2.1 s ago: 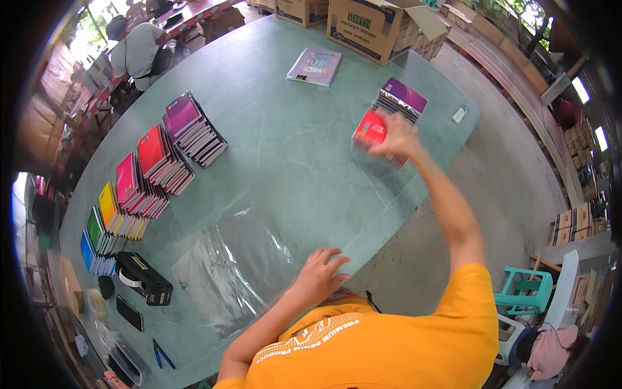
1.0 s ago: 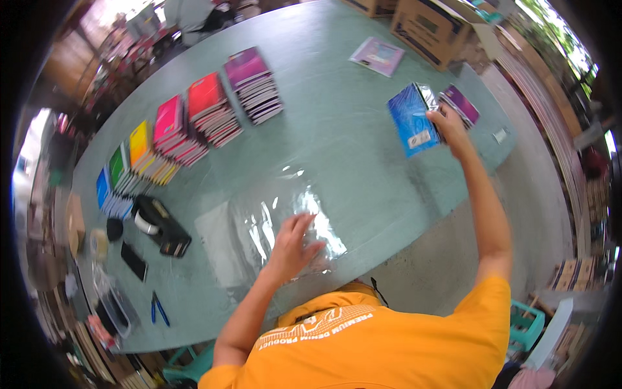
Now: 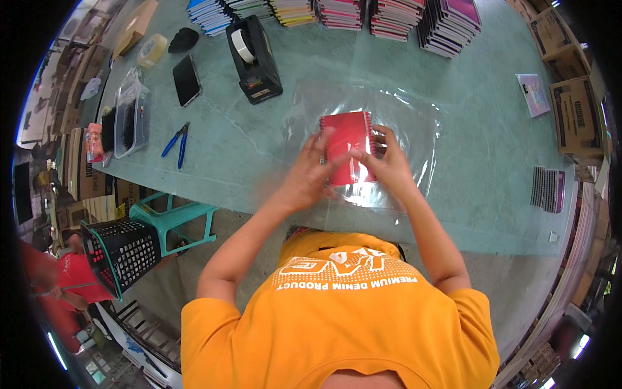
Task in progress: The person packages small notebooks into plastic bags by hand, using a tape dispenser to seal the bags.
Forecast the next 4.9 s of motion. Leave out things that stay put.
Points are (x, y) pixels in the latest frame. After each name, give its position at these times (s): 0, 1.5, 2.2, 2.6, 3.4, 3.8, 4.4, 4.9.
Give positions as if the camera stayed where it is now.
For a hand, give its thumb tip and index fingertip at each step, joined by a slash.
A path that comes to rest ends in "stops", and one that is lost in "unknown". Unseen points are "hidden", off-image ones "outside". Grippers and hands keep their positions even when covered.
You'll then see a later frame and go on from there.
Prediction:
bagged bundle of small notebooks: (348, 148) (351, 154) (351, 152) (339, 115) (335, 130) stops
left hand: (339, 177)/(342, 147) (330, 147)/(326, 144) (334, 140)/(335, 133) (302, 134)/(301, 125) (322, 125)/(322, 119) (324, 144)/(323, 138) (326, 142)/(320, 138) (325, 141)/(325, 134)
right hand: (354, 153)/(370, 130) (352, 169)/(365, 134) (354, 152)/(363, 133) (346, 183)/(345, 171) (332, 167)/(354, 104) (334, 169)/(353, 109) stops

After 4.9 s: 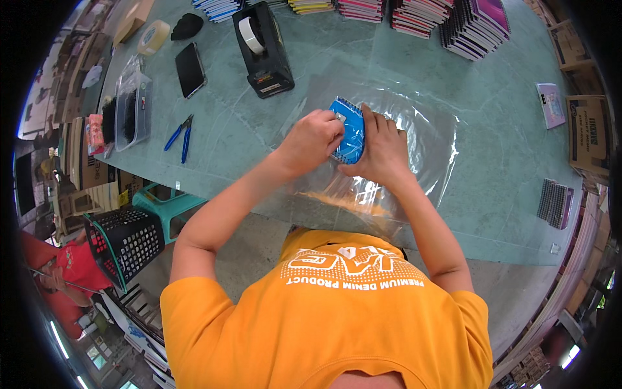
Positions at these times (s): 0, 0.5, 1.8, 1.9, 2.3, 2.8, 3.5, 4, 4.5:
bagged bundle of small notebooks: (348, 131) (347, 131) (370, 91) (364, 97) (362, 100) (362, 102) (366, 111) (366, 109) (355, 111)
left hand: (338, 141)/(338, 134) (339, 144)/(337, 138) (314, 112)/(307, 99) (307, 134)/(303, 125) (326, 161)/(328, 154) (316, 151)/(320, 140) (249, 80)/(250, 74) (233, 160)/(224, 146) (325, 158)/(324, 145)
right hand: (349, 168)/(367, 107) (347, 167)/(366, 107) (359, 126)/(366, 115) (354, 137)/(358, 132) (340, 142)/(343, 122) (328, 159)/(336, 143) (357, 166)/(349, 180) (361, 157)/(359, 147) (345, 170)/(336, 155)

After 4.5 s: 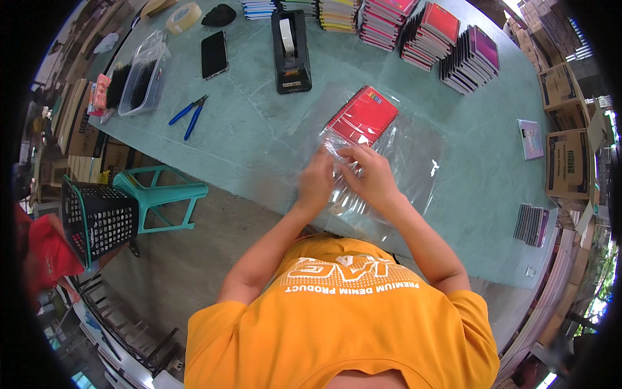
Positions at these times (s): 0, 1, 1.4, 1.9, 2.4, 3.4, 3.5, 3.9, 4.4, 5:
bagged bundle of small notebooks: (363, 120) (355, 127) (356, 128) (359, 127) (366, 122) (370, 129) (369, 129) (371, 128) (370, 131) (365, 134)
left hand: (328, 159)/(327, 147) (333, 137)/(324, 120) (331, 143)/(328, 138) (342, 138)/(338, 143) (355, 127)/(353, 128) (340, 135)/(336, 134) (340, 138)/(336, 137) (349, 137)/(345, 129) (347, 134)/(342, 115) (331, 115)/(331, 119)
right hand: (348, 168)/(342, 152) (371, 152)/(372, 98) (369, 153)/(375, 99) (373, 150)/(378, 101) (375, 150)/(385, 100) (388, 154)/(389, 102) stops

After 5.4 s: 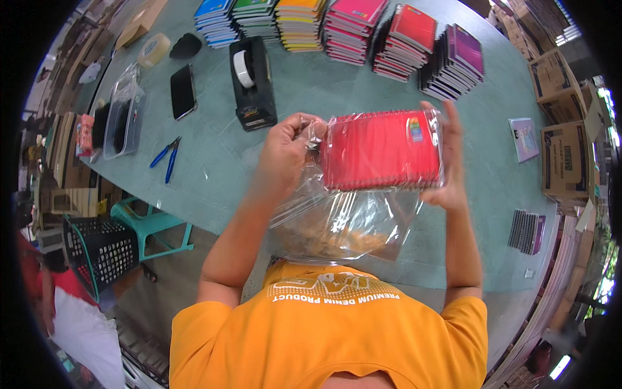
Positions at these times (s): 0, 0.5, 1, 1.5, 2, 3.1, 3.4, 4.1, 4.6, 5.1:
bagged bundle of small notebooks: (381, 150) (417, 160) (463, 205) (468, 225) (458, 204) (488, 199) (492, 203) stops
red spiral notebook: hidden hidden hidden hidden (439, 186) (359, 107) stops
purple spiral notebook: (467, 49) (467, 49) (467, 49) (467, 49) (467, 49) (467, 49) (461, 48) (355, 199) (397, 188) (412, 186)
left hand: (316, 123)/(324, 125) (356, 153)/(361, 152) (397, 186)/(400, 172) (409, 191)/(411, 180) (426, 186)/(424, 177) (473, 76)/(477, 55) (472, 77)/(473, 64) (355, 183)/(356, 149) (381, 177)/(389, 169) (401, 172)/(409, 165)
right hand: (417, 185)/(445, 104) (442, 158)/(412, 132) (468, 197)/(452, 163) (474, 212)/(464, 190) (461, 202)/(460, 198) (468, 184)/(474, 179) (484, 238)/(489, 236) (379, 189)/(385, 179) (430, 206)/(435, 202) (430, 215)/(436, 207)

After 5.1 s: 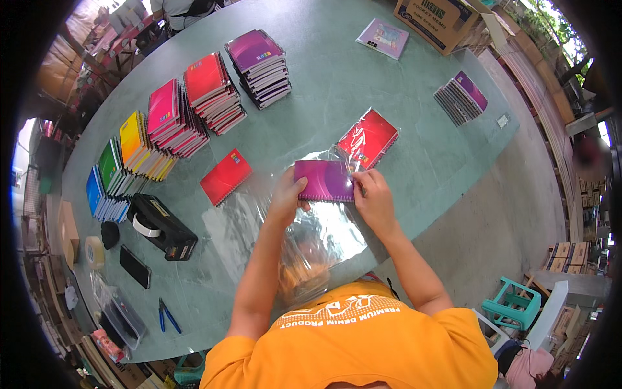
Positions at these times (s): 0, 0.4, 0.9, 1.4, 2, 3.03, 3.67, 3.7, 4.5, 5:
bagged bundle of small notebooks: (367, 139) (367, 139) (367, 139) (394, 145) (418, 174) (433, 176) (263, 242) (264, 244) (256, 267) (250, 265)
purple spiral notebook: (324, 181) (330, 163) (363, 151) (376, 158) (410, 173) (422, 167) hidden hidden hidden hidden
left hand: (305, 182)/(307, 169) (316, 172)/(314, 162) (351, 178)/(354, 178) (358, 181)/(361, 179) (384, 189)/(383, 196) (410, 197)/(408, 190) (284, 256)/(250, 220) (282, 257)/(246, 223) (264, 287)/(248, 266) (296, 286)/(273, 258)
right hand: (357, 187)/(353, 177) (351, 190)/(347, 177) (356, 191)/(356, 172) (362, 200)/(360, 192) (390, 195)/(393, 191) (395, 192)/(421, 170) (284, 260)/(272, 204) (283, 262)/(268, 204) (327, 205)/(323, 197) (274, 264)/(279, 218)

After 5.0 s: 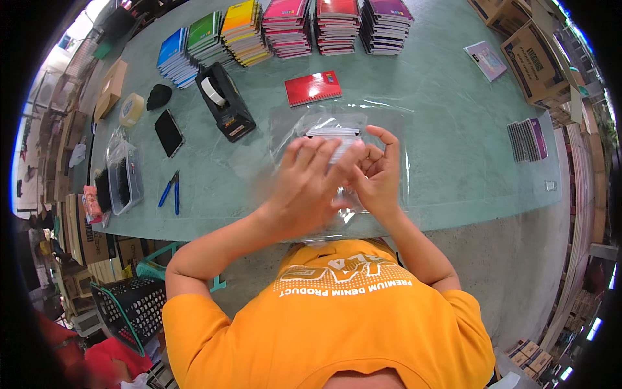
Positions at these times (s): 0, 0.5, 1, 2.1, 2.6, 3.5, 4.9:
bagged bundle of small notebooks: (334, 143) (332, 145) (336, 149) (335, 142) (328, 155) (329, 152) (473, 157)
left hand: (351, 195)/(354, 151) (309, 155)/(316, 152) (324, 149)/(330, 142) (325, 150)/(328, 131) (324, 183)/(328, 167) (235, 133)/(239, 139) (452, 230)/(477, 213)
right hand: (340, 167)/(364, 131) (356, 172)/(343, 152) (349, 177)/(334, 162) (340, 155)/(342, 135) (347, 162)/(334, 144) (341, 167)/(325, 143) (456, 144)/(462, 134)

